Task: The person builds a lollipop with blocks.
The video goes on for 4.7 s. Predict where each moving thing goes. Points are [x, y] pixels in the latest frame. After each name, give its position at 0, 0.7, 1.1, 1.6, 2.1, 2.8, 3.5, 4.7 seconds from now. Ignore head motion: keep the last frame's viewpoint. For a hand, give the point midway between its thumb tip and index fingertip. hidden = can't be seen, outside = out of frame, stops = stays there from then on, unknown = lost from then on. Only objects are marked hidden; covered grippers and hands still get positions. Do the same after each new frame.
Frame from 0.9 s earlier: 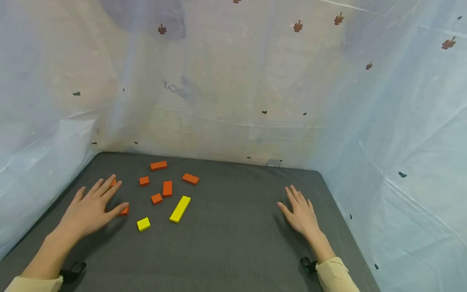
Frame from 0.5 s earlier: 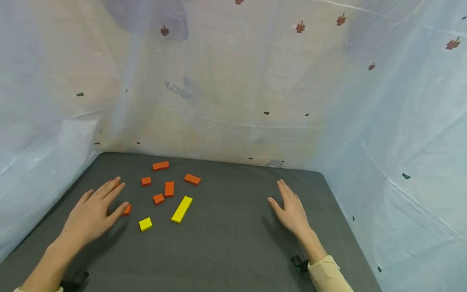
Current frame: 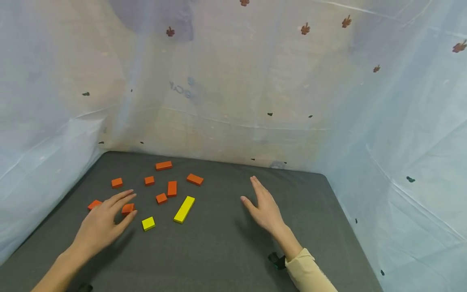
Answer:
long yellow block: [185, 209] [185, 209] [185, 209] [183, 210] [183, 209] [185, 209] [204, 208] [217, 234]
small yellow square block: [148, 223] [148, 223] [149, 223] [148, 222] [149, 223] [149, 222] [174, 206] [219, 203]
left hand: [132, 206] [143, 224] [145, 229] [145, 228] [146, 228] [146, 227] [170, 209] [216, 206]
right hand: [244, 187] [201, 196] [188, 204] [181, 211] [178, 212] [181, 211] [200, 212] [212, 238]

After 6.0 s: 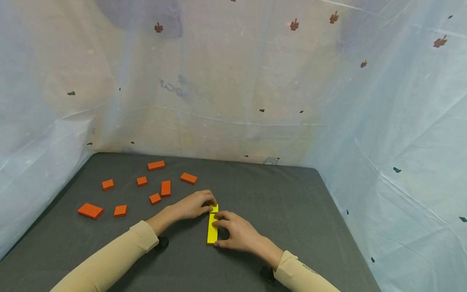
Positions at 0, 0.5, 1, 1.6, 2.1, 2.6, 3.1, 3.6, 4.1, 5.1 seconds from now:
orange rectangular block: [166, 188] [166, 188] [166, 188] [166, 188] [166, 188] [166, 188] [166, 187] [167, 187] [172, 187] [210, 194]
right hand: [209, 236] [209, 236] [209, 235] [209, 235] [210, 221] unknown

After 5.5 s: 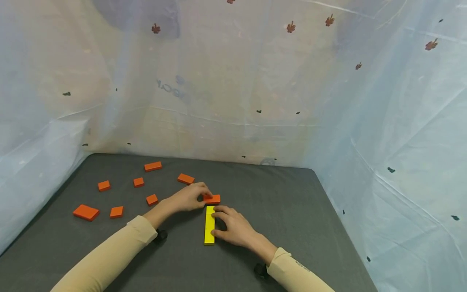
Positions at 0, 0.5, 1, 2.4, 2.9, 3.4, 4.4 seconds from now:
left hand: [205, 202] [205, 205] [205, 205] [185, 178] [164, 173] [139, 179] [141, 180]

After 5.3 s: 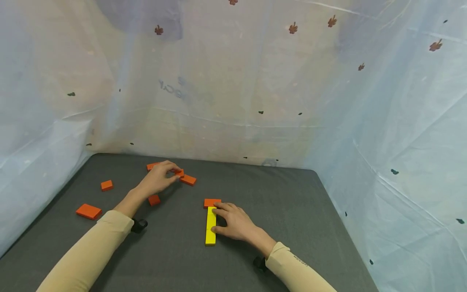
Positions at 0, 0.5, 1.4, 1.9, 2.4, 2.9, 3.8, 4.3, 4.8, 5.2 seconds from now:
small orange square block: [180, 174] [198, 180] [209, 193] stops
left hand: [177, 175] [196, 182] [208, 194] [208, 194] [207, 195] [207, 196] [179, 182] [154, 194] [153, 202] [153, 202]

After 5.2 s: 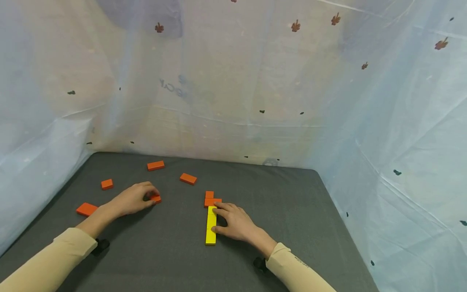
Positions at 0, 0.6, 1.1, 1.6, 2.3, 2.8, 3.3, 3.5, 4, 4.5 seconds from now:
small orange square block: [155, 198] [176, 189] [200, 183] [217, 187] [220, 193] stops
left hand: [153, 201] [174, 191] [197, 185] [215, 189] [218, 194] [219, 193] [218, 195] [218, 195] [218, 195] [210, 183]

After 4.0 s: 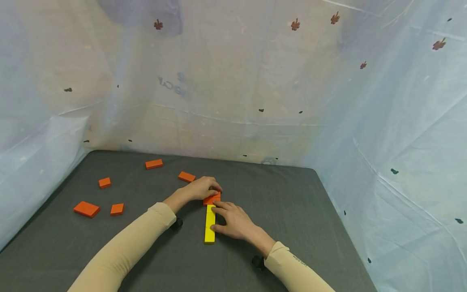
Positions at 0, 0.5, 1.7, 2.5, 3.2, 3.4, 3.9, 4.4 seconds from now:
orange rectangular block: [187, 177] [187, 177] [187, 177] [189, 178] [197, 187] [198, 189] [200, 191] [200, 191]
left hand: [216, 193] [209, 181] [186, 178] [187, 179] [193, 188] [195, 189] [197, 192] [197, 193]

